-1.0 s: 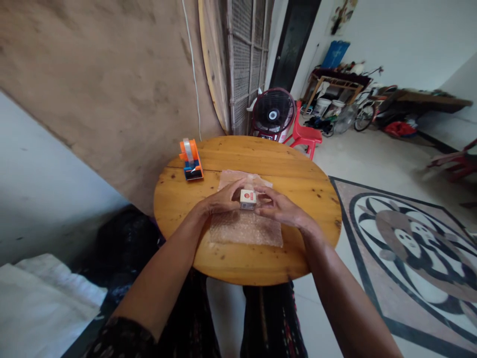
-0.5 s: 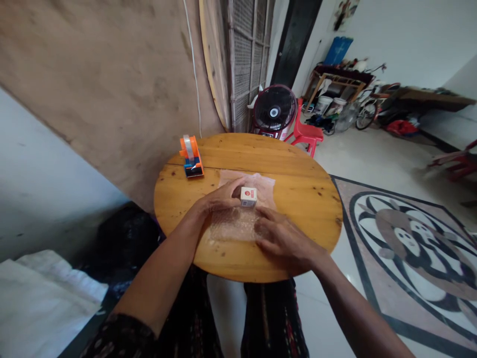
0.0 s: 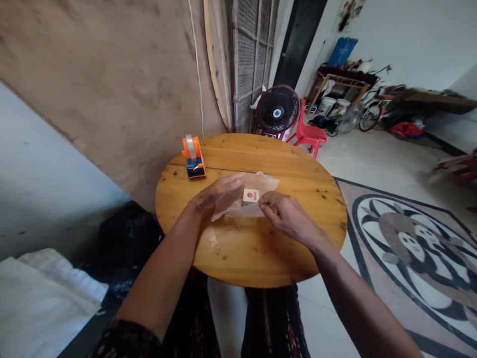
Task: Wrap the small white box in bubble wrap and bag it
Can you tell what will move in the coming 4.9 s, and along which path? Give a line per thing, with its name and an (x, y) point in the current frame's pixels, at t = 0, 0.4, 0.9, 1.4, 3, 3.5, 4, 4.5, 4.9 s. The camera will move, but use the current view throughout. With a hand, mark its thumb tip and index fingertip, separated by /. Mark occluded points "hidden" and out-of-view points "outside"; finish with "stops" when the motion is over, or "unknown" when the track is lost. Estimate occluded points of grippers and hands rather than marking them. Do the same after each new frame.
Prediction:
pinkish bubble wrap sheet: (245, 198) (250, 193) (251, 192) (251, 192) (247, 190) (249, 190) (247, 188) (258, 186) (260, 187)
left hand: (242, 182)/(251, 178) (243, 191)/(246, 177) (242, 188)/(242, 174) (243, 190)/(244, 179) (237, 194)/(221, 182) unknown
right hand: (265, 207)/(261, 210) (266, 189)/(264, 192) (263, 189)/(262, 195) (263, 190)/(262, 195) (253, 195)/(250, 195) (254, 195)/(250, 193) (252, 195)/(247, 192) (254, 195)/(248, 191) (262, 192)/(253, 191)

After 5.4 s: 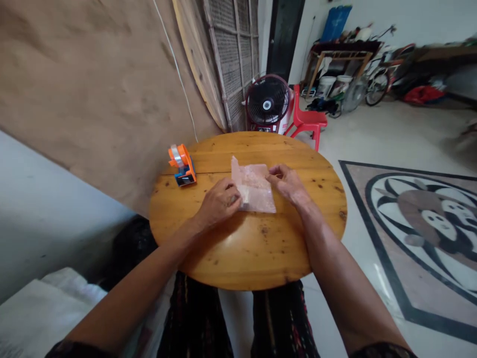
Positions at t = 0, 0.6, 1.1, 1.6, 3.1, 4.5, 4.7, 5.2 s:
pinkish bubble wrap sheet: (253, 187) (249, 186) (249, 187) (246, 186) (238, 184) (239, 181) (239, 184) (244, 190)
right hand: (267, 177)/(268, 173) (258, 196)/(262, 199) (259, 194)/(260, 198) (257, 199)/(258, 200) (246, 185)/(247, 190) (239, 195)/(234, 196) (244, 195)/(240, 193) (246, 203)/(251, 204)

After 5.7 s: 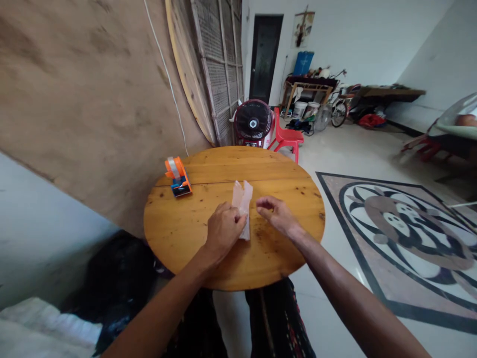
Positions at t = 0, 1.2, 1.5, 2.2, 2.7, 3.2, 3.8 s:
left hand: (243, 214)/(237, 225) (242, 212)/(238, 212) (242, 212)/(238, 212) (242, 212)/(241, 212) (242, 212)/(243, 205) (242, 212)/(244, 205) (244, 212)/(247, 197)
right hand: (258, 207)/(256, 204) (248, 197)/(241, 188) (244, 187)/(240, 188) (246, 179)/(246, 182) (248, 189)/(244, 185) (245, 183)/(245, 188) (245, 181)/(247, 186)

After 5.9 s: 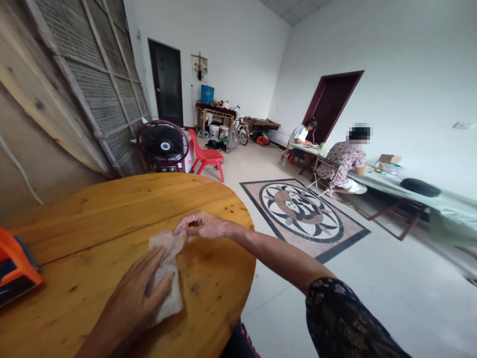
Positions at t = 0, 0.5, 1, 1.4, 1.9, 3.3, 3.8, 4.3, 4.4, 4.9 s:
pinkish bubble wrap sheet: (167, 271) (165, 269) (168, 268) (171, 269) (170, 268) (163, 267) (159, 272) (162, 279) (160, 281) (155, 287)
left hand: (168, 271)/(171, 247) (169, 272)/(172, 254) (168, 273)/(169, 247) (169, 272)/(174, 258) (169, 273)/(173, 256) (169, 270)/(169, 272) (165, 273)/(156, 276) (153, 283)/(159, 277) (149, 289)/(154, 279) (157, 317)/(167, 299)
right hand: (185, 232)/(178, 235) (169, 241)/(170, 243) (164, 233)/(166, 238) (168, 236)/(168, 236) (162, 239)/(180, 238) (158, 235)/(169, 235) (150, 247)/(164, 247) (157, 267)/(168, 266) (156, 269)/(166, 268) (154, 272)/(166, 271)

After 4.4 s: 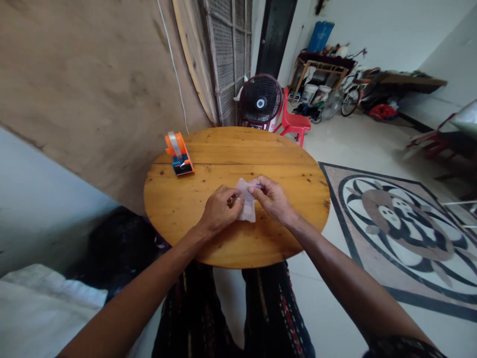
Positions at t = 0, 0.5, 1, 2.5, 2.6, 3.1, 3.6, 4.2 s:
pinkish bubble wrap sheet: (247, 199) (245, 200) (245, 207) (243, 210) (243, 210) (244, 214) (242, 208) (243, 205)
left hand: (240, 200)/(242, 197) (242, 218)/(249, 212) (243, 215)/(248, 208) (239, 217)/(245, 205) (241, 215)/(245, 207) (244, 209)/(242, 212) (245, 207)/(250, 192) (243, 200)/(241, 183)
right hand: (249, 189)/(253, 193) (248, 190)/(253, 195) (250, 205)/(248, 207) (253, 224)/(242, 221) (253, 224)/(242, 219) (250, 225)/(248, 207) (250, 203)/(245, 192) (250, 192)/(247, 183)

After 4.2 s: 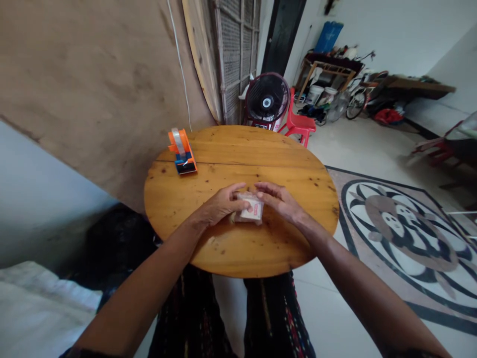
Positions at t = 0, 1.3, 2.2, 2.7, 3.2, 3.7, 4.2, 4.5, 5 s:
left hand: (249, 204)/(246, 185) (251, 206)/(251, 186) (251, 206)/(256, 198) (250, 205)/(255, 200) (246, 209)/(256, 198) (248, 209)/(257, 200) (246, 204)/(253, 195) (247, 203)/(252, 192) (238, 215)/(240, 202)
right hand: (257, 195)/(253, 186) (262, 199)/(255, 190) (255, 195)/(250, 199) (254, 201)/(246, 207) (254, 205)/(251, 209) (269, 215)/(264, 200) (252, 216)/(256, 191) stops

